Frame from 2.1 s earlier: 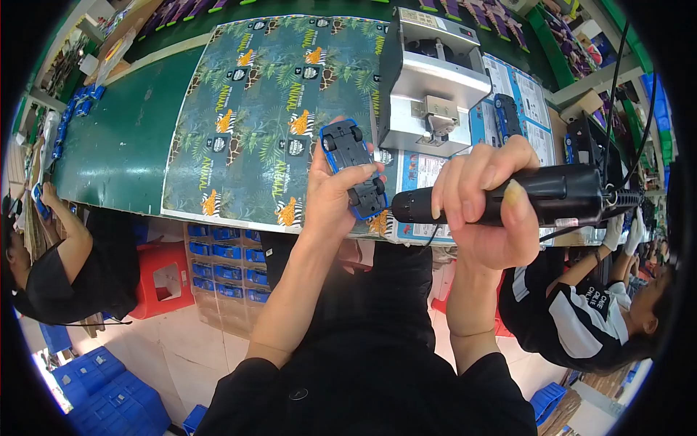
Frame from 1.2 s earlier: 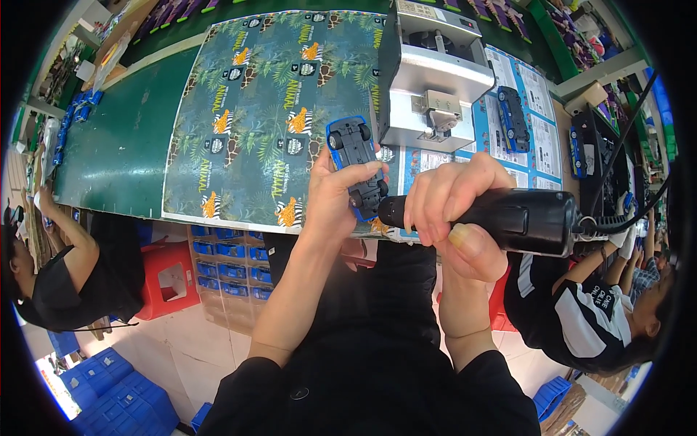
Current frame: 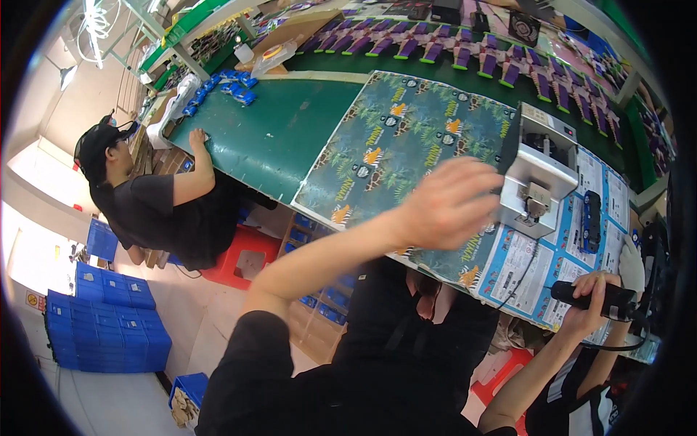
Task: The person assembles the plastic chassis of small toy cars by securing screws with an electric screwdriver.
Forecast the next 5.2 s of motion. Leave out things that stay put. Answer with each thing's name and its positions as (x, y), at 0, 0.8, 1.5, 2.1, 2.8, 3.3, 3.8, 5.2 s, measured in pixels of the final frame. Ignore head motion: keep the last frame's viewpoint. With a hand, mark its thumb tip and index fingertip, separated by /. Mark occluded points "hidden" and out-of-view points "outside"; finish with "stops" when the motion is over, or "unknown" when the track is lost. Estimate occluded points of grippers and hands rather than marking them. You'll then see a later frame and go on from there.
black electric screwdriver: (597, 299) (606, 341) (610, 232) (607, 226) (619, 271) (595, 276) (574, 259) (567, 253)
blue toy car: (590, 221) (591, 226) (439, 250) (448, 257) (452, 262) (463, 267) hidden (461, 271)
left hand: (485, 220)/(496, 201) (590, 239)/(585, 202) (443, 221)/(451, 221) (458, 236)/(459, 233) (465, 246)/(464, 238) (481, 256)/(479, 244) unknown
right hand: (598, 279)/(597, 282) (589, 331)/(597, 325) (613, 207)/(613, 215) (612, 200)/(606, 210) (658, 269)/(647, 266) (643, 268)/(628, 266) (612, 242)/(595, 238) (602, 241)/(588, 237)

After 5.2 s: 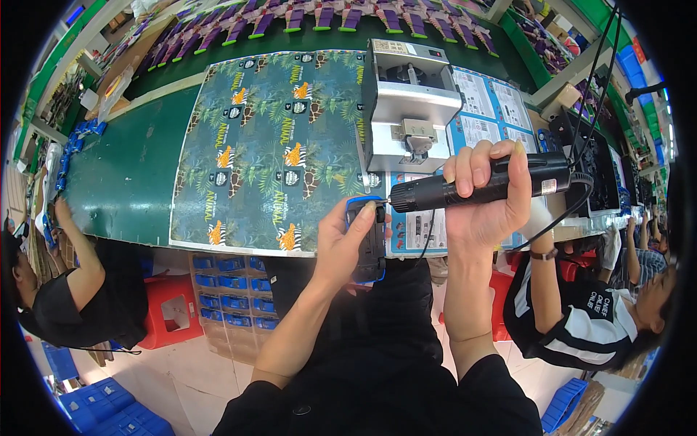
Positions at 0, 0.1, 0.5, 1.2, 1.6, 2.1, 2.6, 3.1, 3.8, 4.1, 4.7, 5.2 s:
black electric screwdriver: (481, 183) (482, 185) (501, 202) (478, 229) (465, 223) (493, 211) (491, 121) (487, 201) (443, 227) (442, 229) (512, 220) (515, 201)
blue toy car: (366, 240) (367, 241) (367, 242) (371, 241) (370, 238) (369, 230) (338, 195) (340, 191) (342, 194) (342, 195) (331, 166) (253, 168)
left hand: (371, 208)/(378, 206) (368, 208)/(379, 208) (372, 209)/(379, 211) (387, 215)/(385, 210) (388, 221)/(385, 213) (380, 208)/(378, 198) (350, 197)/(333, 167) (361, 190)/(342, 163) (358, 191)/(347, 169) (360, 190)/(350, 159) (376, 194)/(355, 139) (284, 186)/(264, 151)
right hand: (521, 157)/(501, 158) (520, 158)/(500, 160) (551, 184)/(528, 180) (482, 228)/(473, 211) (431, 249)/(453, 220) (507, 234)/(487, 203) (451, 97)/(463, 103) (509, 188)/(485, 178) (401, 259)/(420, 225) (409, 267)/(424, 230) (504, 210)/(506, 209) (512, 187)/(513, 187)

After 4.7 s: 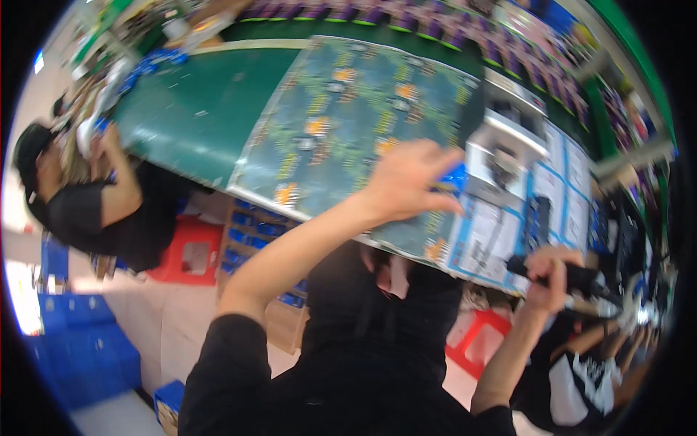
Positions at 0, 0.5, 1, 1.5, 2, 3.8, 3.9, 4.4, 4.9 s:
black electric screwdriver: (558, 274) (561, 259) (558, 262) (556, 263) (569, 289) (574, 176) (573, 174) (560, 255) (530, 237)
blue toy car: (449, 174) (359, 148) (296, 139) (140, 98) hidden hidden hidden hidden hidden
blue toy car: (538, 222) (538, 222) (538, 222) (538, 222) (538, 222) (417, 231) (418, 231) (423, 236) (424, 236)
left hand: (455, 212)/(452, 157) (369, 175)/(363, 136) (318, 164)/(309, 108) (226, 118)/(197, 114) (319, 167)/(307, 151) (430, 210)/(433, 203) (431, 212)/(434, 204) (441, 224)/(442, 212) (440, 223)/(443, 211)
right hand: (555, 262)/(556, 262) (563, 246)/(564, 247) (568, 246)/(554, 264) (558, 243)/(551, 254) (571, 283)/(573, 278) (551, 138)/(553, 150) (551, 137)/(553, 150) (595, 263)/(586, 239) (539, 237)/(542, 218)

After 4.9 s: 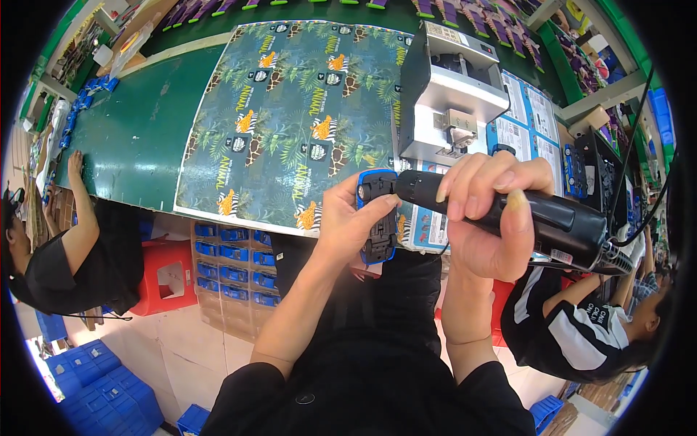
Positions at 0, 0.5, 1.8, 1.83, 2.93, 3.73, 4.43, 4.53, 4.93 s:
black electric screwdriver: (501, 210) (484, 209) (521, 207) (515, 208) (475, 215) (543, 254) (566, 260) (570, 269) (575, 270)
blue toy car: (378, 216) (379, 214) (362, 167) (361, 168) (366, 169) (214, 161) (77, 124) (77, 124) hidden
blue toy car: (504, 157) (504, 157) (504, 157) (504, 157) (504, 157) (504, 157) (504, 157) (504, 157) (556, 203)
left hand: (394, 199)/(395, 184) (395, 199)/(396, 185) (371, 168)/(352, 116) (370, 168)/(351, 116) (375, 167)/(371, 136) (270, 180)/(269, 117) (497, 211)/(507, 185) (508, 186)/(513, 161) (508, 203)/(512, 167)
right hand: (513, 211)/(514, 184) (462, 218)/(484, 194) (538, 184)/(520, 179) (529, 195)/(510, 186) (451, 216)/(455, 196) (552, 249)/(547, 238) (568, 248)/(565, 243) (571, 257)/(569, 250) (567, 256)/(569, 250)

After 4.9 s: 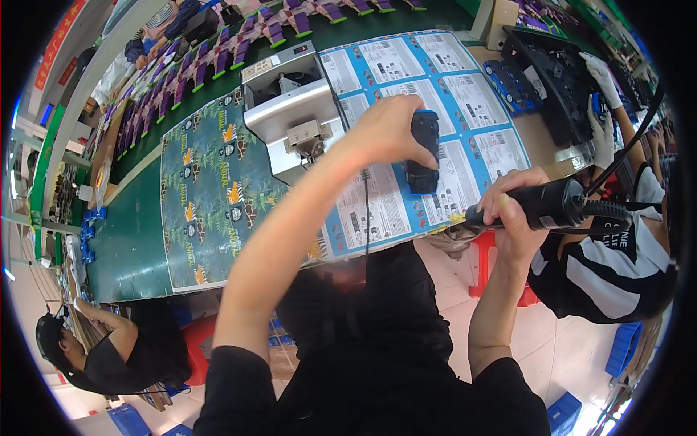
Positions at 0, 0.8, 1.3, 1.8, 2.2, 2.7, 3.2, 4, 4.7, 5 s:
black electric screwdriver: (525, 208) (403, 179) (362, 176) (298, 120) (299, 178) (278, 236) (286, 227) (275, 118) (262, 256) (250, 261)
blue toy car: (423, 152) (287, 250) (292, 255) (297, 252) (298, 247) (296, 251) (298, 251) (261, 230) stops
left hand: (427, 169)/(418, 129) (294, 225)/(301, 217) (303, 229)/(309, 227) (305, 224)/(309, 217) (306, 218)/(308, 209) (305, 221)/(307, 213) (307, 219)/(307, 211) (266, 222)/(260, 198) (279, 214)/(262, 191) (281, 214)/(266, 191)
right hand: (499, 198)/(508, 187) (427, 153)/(413, 145) (385, 154)/(371, 139) (254, 115)/(271, 106) (298, 148)/(291, 144) (254, 240)/(274, 218) (259, 238)/(284, 215) (229, 117)/(249, 119) (273, 263)/(254, 238) (244, 270)/(253, 241)

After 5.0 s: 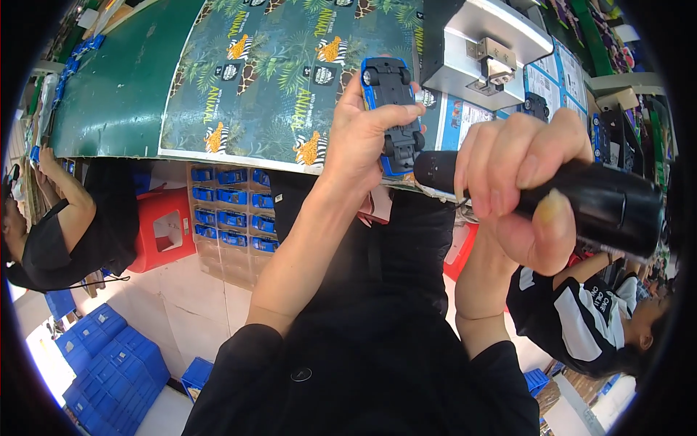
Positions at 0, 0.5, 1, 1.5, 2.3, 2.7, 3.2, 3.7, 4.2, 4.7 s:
black electric screwdriver: (534, 191) (531, 189) (592, 254) (594, 204) (596, 198) (580, 189) (614, 176) (604, 81) (616, 175) (581, 167)
blue toy car: (392, 117) (389, 114) (381, 97) (230, 61) hidden hidden hidden hidden hidden hidden
blue toy car: (535, 110) (535, 110) (535, 110) (535, 110) (570, 157) (571, 153) (403, 160) (447, 140) (436, 157) (438, 155)
left hand: (416, 110)/(394, 72) (412, 107)/(396, 77) (323, 30)/(405, 55) (246, 96)/(244, 29) (545, 147)/(555, 100) (549, 151)/(549, 112) (365, 109)/(373, 101) (410, 119)/(414, 115) (436, 135)/(437, 122) (440, 142)/(441, 125)
right hand: (558, 211)/(537, 163) (552, 239)/(531, 170) (611, 294)/(616, 251) (609, 189)/(604, 193) (592, 172)/(594, 177) (586, 174)/(591, 173) (638, 171)/(631, 162) (576, 24)/(582, 43) (655, 185)/(635, 149) (553, 159)/(567, 136)

